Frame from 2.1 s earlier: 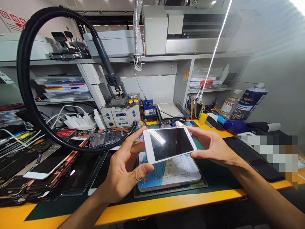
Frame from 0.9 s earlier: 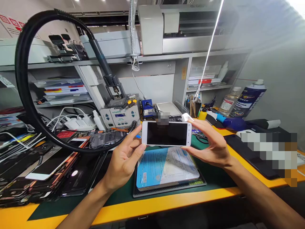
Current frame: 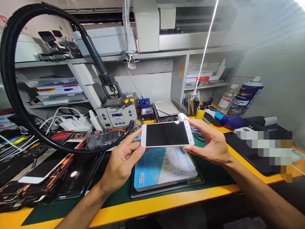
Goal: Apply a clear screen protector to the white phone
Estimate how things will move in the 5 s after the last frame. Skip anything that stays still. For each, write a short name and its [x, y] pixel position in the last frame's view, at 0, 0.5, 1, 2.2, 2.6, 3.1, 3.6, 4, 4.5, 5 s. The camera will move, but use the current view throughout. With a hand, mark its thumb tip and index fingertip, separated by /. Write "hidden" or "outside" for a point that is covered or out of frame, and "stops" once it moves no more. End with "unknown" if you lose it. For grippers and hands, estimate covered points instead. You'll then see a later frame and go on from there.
white smartphone: [167, 134] [169, 136] [165, 140] [165, 143] [168, 141] [167, 141] [166, 151] [165, 153] stops
small white cleaning wipe: [182, 116] [180, 118] [175, 125] [176, 122] [178, 121] [178, 121] [177, 127] [176, 132] [175, 137] [179, 136]
left hand: [145, 146]/[142, 129] [144, 150]/[141, 128] [142, 155]/[139, 132] [145, 161]/[138, 132] [148, 160]/[143, 134] [149, 159]/[143, 134] [148, 165]/[148, 147] stops
right hand: [184, 146]/[185, 120] [186, 145]/[183, 122] [186, 148]/[177, 128] [187, 153]/[178, 125] [190, 148]/[181, 124] [188, 150]/[178, 123] [185, 158]/[177, 138] [183, 162]/[178, 141] [184, 158]/[177, 139] [182, 146]/[178, 138]

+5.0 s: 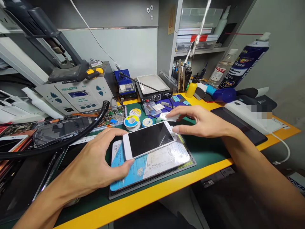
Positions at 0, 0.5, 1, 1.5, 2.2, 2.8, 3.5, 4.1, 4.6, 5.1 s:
white smartphone: [150, 139] [149, 139] [149, 139] [149, 138] [150, 139] [149, 140] [148, 140] [142, 144] [128, 147] [143, 145]
small white cleaning wipe: [168, 117] [173, 120] [174, 122] [175, 131] [172, 136] [166, 129] [159, 135] [149, 144] [132, 156] [153, 133]
left hand: [129, 157]/[127, 135] [130, 157]/[127, 133] [130, 156]/[127, 133] [135, 154]/[131, 129] [137, 155]/[135, 129] [139, 157]/[135, 129] [133, 158]/[131, 132] [132, 160]/[132, 143] [129, 162]/[131, 146] [132, 162]/[132, 143]
right hand: [173, 130]/[167, 119] [174, 116]/[171, 117] [167, 127]/[171, 123] [168, 133]/[170, 133] [166, 135]/[166, 133] [163, 129]/[164, 128] [159, 133]/[160, 135] [152, 141]/[154, 145] [134, 151]/[136, 156] [154, 129]/[156, 133]

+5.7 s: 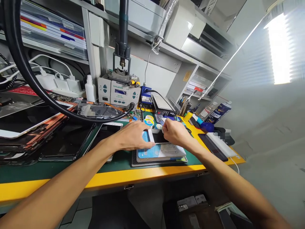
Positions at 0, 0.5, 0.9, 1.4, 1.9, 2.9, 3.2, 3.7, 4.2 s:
white smartphone: [161, 137] [159, 137] [164, 137] [157, 137] [153, 136] [156, 137] [165, 135] [164, 137] [156, 137]
small white cleaning wipe: [163, 130] [161, 138] [174, 131] hidden hidden hidden hidden [175, 134] hidden
right hand: [165, 128]/[165, 129] [164, 136]/[164, 138] [177, 130]/[176, 131] [158, 128]/[157, 128] [156, 131]/[155, 132] [160, 133]/[158, 133] [153, 136]/[152, 137] [177, 134]/[177, 137] [160, 136]/[160, 137]

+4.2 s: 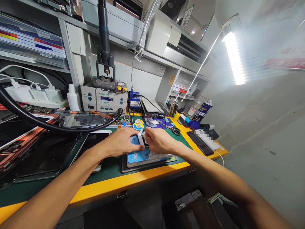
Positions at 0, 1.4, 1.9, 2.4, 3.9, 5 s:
white smartphone: [144, 140] [149, 139] [156, 135] [153, 139] stops
small white cleaning wipe: hidden hidden [143, 137] [162, 140] [173, 165] [157, 118]
right hand: [149, 139]/[148, 140] [155, 137]/[154, 137] [146, 144]/[145, 146] [165, 140]/[165, 143] [173, 161]/[174, 163] [159, 117]/[159, 118]

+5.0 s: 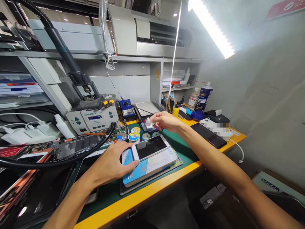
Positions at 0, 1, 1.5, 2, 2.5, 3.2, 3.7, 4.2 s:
small white cleaning wipe: [150, 123] [147, 135] stops
left hand: [138, 161]/[135, 145] [137, 161]/[135, 145] [137, 162]/[135, 145] [138, 161]/[134, 145] [138, 160]/[134, 144] [146, 128]/[147, 126] [145, 127]/[146, 128] [143, 128]/[144, 130]
right hand: [150, 122]/[151, 122] [153, 113]/[148, 120] [160, 122]/[151, 118] [154, 121]/[151, 120] [153, 124]/[152, 123] [152, 127]/[148, 126] [149, 129]/[146, 129] [147, 130]/[143, 129]

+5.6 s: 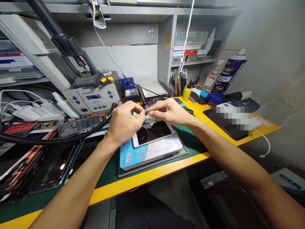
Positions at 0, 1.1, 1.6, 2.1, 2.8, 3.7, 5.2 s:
white smartphone: [153, 133] [153, 133] [153, 133] [154, 133] [152, 133] [150, 125] [143, 117]
left hand: [142, 112]/[143, 113] [140, 110]/[140, 111] [140, 112]/[139, 113] [138, 127]/[135, 126] [136, 147]/[137, 124] [134, 140]/[131, 115] [130, 130]/[124, 111]
right hand: [149, 114]/[144, 114] [152, 109]/[149, 110] [157, 108]/[158, 108] [160, 104]/[164, 103] [164, 116]/[168, 120] [163, 108]/[167, 113] [158, 100]/[147, 104]

